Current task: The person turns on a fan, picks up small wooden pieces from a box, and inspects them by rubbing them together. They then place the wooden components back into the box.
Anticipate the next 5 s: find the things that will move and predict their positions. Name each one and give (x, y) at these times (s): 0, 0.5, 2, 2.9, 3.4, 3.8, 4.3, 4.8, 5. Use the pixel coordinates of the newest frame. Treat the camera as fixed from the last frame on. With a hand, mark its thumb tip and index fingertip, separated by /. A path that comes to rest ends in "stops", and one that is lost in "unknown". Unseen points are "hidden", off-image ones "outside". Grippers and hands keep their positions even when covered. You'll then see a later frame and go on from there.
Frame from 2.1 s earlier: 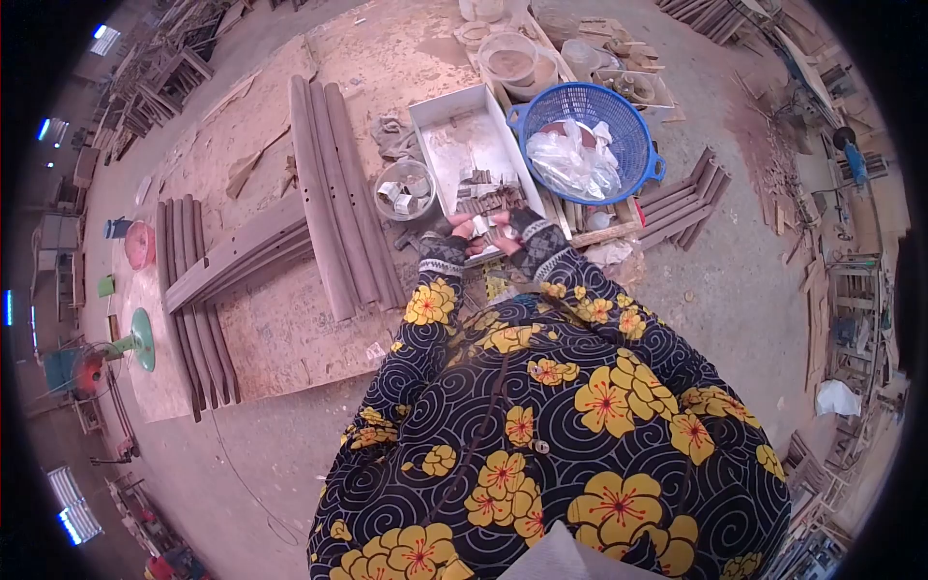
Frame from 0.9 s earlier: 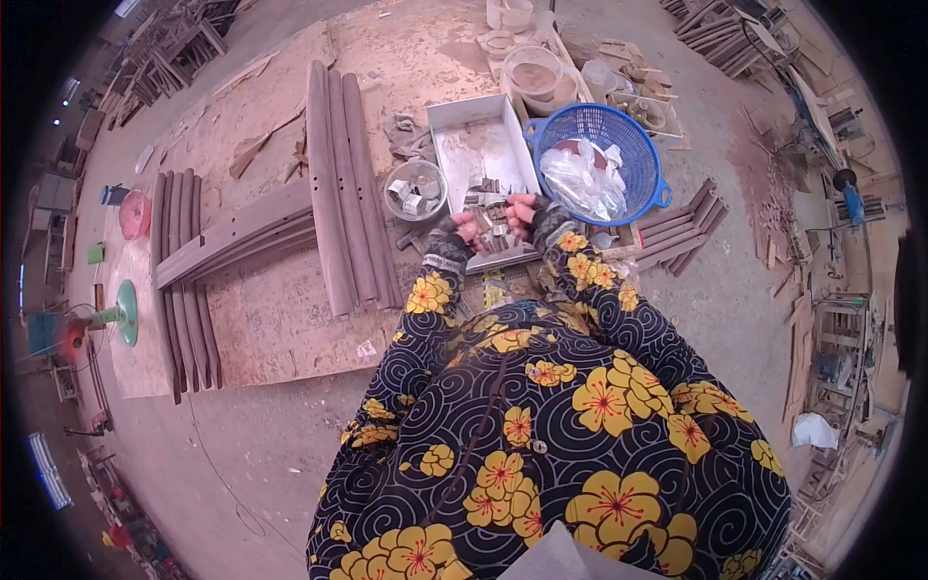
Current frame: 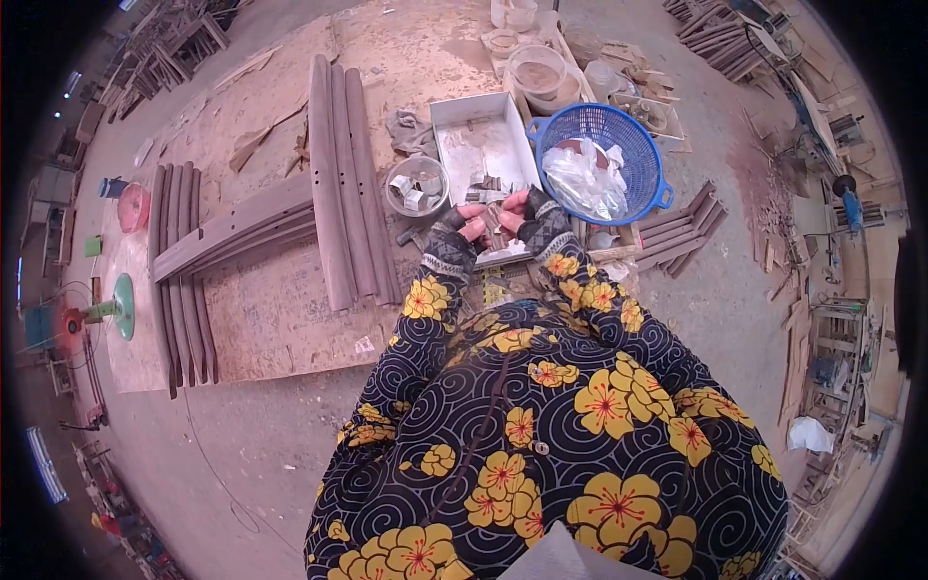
right hand: (505, 217)/(506, 209) (505, 218)/(501, 215) (527, 198)/(527, 187) (501, 225)/(501, 220) (521, 205)/(515, 203) (500, 228)/(500, 219) (494, 229)/(498, 220) (492, 222)/(496, 213) (488, 224)/(492, 215)

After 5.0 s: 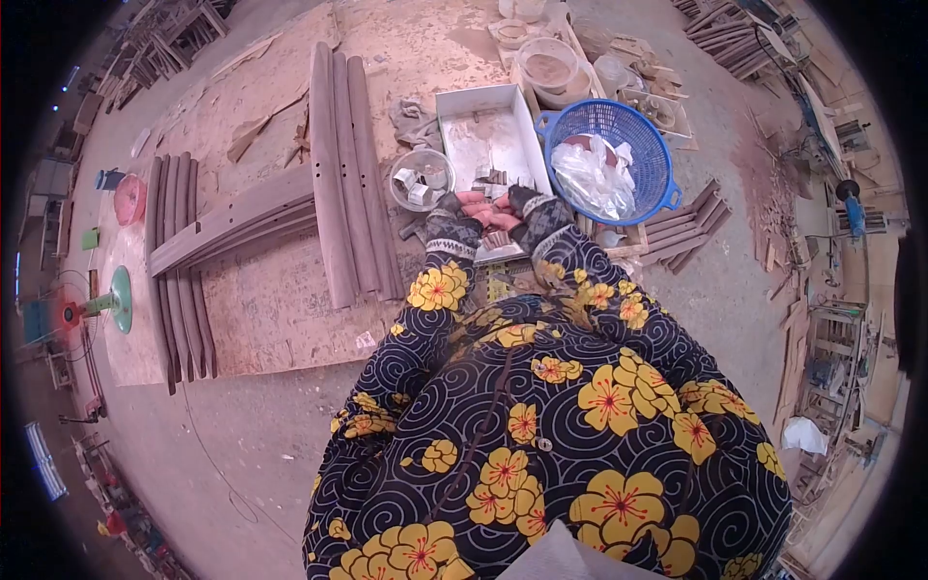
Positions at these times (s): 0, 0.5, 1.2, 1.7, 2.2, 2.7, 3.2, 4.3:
bundle of small wooden pieces with white paper: hidden hidden hidden hidden hidden (508, 210) (525, 214) (484, 235)
left hand: (486, 214)/(479, 197) (472, 215)/(469, 204) (490, 221)/(484, 204) (491, 220)/(480, 207) (493, 215)/(497, 213) (504, 210)/(508, 200) (515, 213)/(515, 202) (481, 240)/(470, 229)
right hand: (496, 219)/(500, 210) (522, 196)/(513, 194) (514, 213)/(510, 212) (569, 209)/(571, 198) (607, 240)/(602, 224) (603, 286)/(595, 279) (547, 217)/(549, 213) (489, 222)/(489, 226)

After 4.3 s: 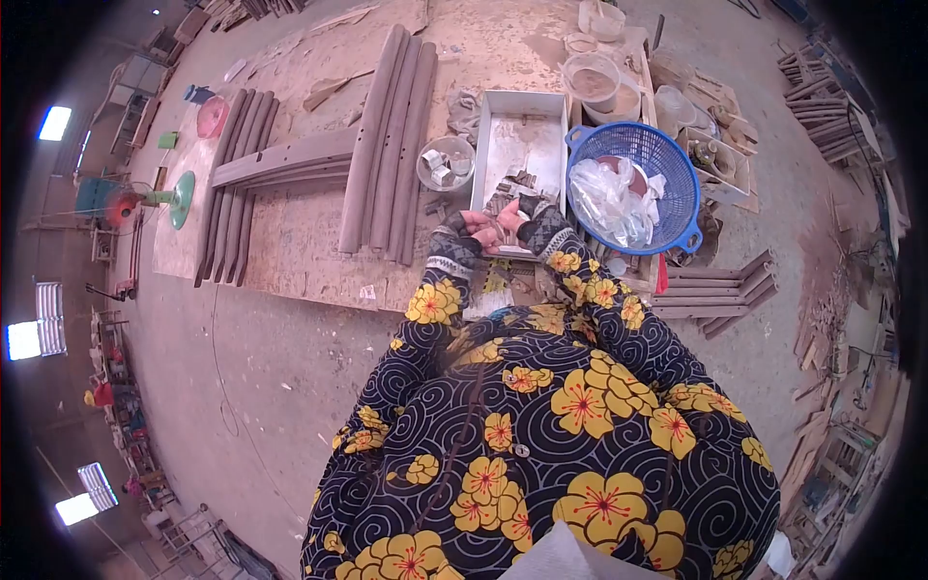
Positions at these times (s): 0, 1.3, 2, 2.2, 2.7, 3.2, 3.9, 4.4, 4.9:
bundle of small wooden pieces with white paper: (496, 229) (505, 226) (512, 227) (515, 228) (522, 228) (532, 230) (540, 226) (540, 229) (544, 236)
left hand: (491, 232)/(485, 220) (492, 224)/(478, 214) (504, 228)/(495, 216) (504, 229)/(504, 217) (508, 221)/(510, 219) (498, 206)/(513, 216) (522, 227)/(525, 217) (525, 232)/(530, 222) (532, 233)/(538, 229)
right hand: (503, 218)/(504, 222) (515, 210)/(512, 213) (520, 218)/(525, 222) (525, 218)/(529, 225) (536, 217)/(539, 224) (550, 219)/(552, 226) (562, 216)/(562, 222) (568, 217)/(563, 225) (558, 225)/(555, 230)

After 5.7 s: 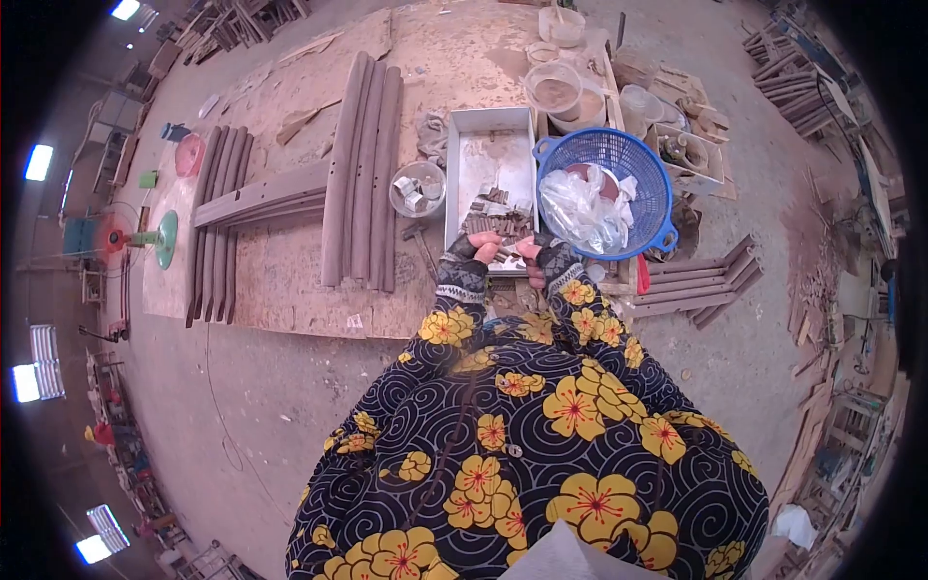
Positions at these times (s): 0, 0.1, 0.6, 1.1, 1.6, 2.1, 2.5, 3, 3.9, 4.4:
bundle of small wooden pieces with white paper: (505, 246) (506, 249) (487, 239) (481, 213) hidden hidden hidden hidden hidden hidden
bundle of small brown wooden pieces: hidden hidden hidden hidden (500, 225) (477, 241) (465, 252) (457, 255) (474, 248) (450, 244)
left hand: (490, 245)/(496, 243) (492, 247)/(498, 245) (473, 223)/(480, 226) (492, 223)/(489, 217) (497, 208)/(495, 211) (459, 233)/(470, 230) (447, 237)/(472, 239) (452, 251)/(465, 242) (463, 243)/(480, 240) (441, 234)/(457, 231)
right hand: (522, 245)/(525, 249) (524, 248)/(529, 251) (580, 270)/(574, 268) (554, 321)/(547, 323) (572, 308)/(567, 301) (534, 254)/(528, 261) (494, 253)/(505, 255) (535, 239)/(525, 254) (484, 248)/(496, 247) (534, 227)/(526, 234)

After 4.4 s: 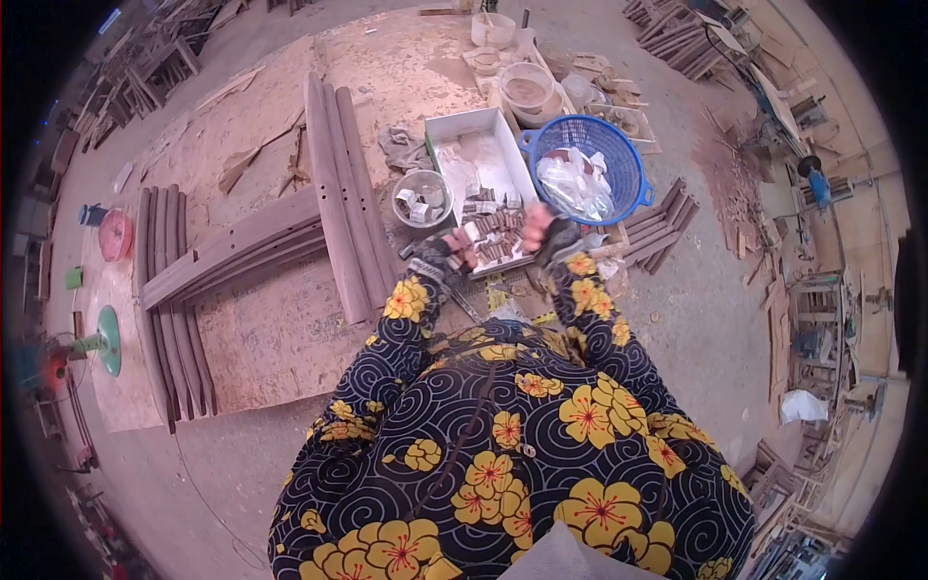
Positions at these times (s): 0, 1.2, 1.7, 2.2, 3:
bundle of small brown wooden pieces: (464, 249) (477, 237) (485, 236) (484, 228) (486, 226)
left hand: (454, 241)/(466, 235) (468, 237)/(473, 229) (478, 236)/(480, 226) (475, 236)/(476, 223) (469, 238)/(468, 221)
right hand: (549, 212)/(543, 220) (525, 212)/(525, 215) (501, 232)/(502, 237) (492, 241)/(495, 236) (513, 223)/(511, 226)

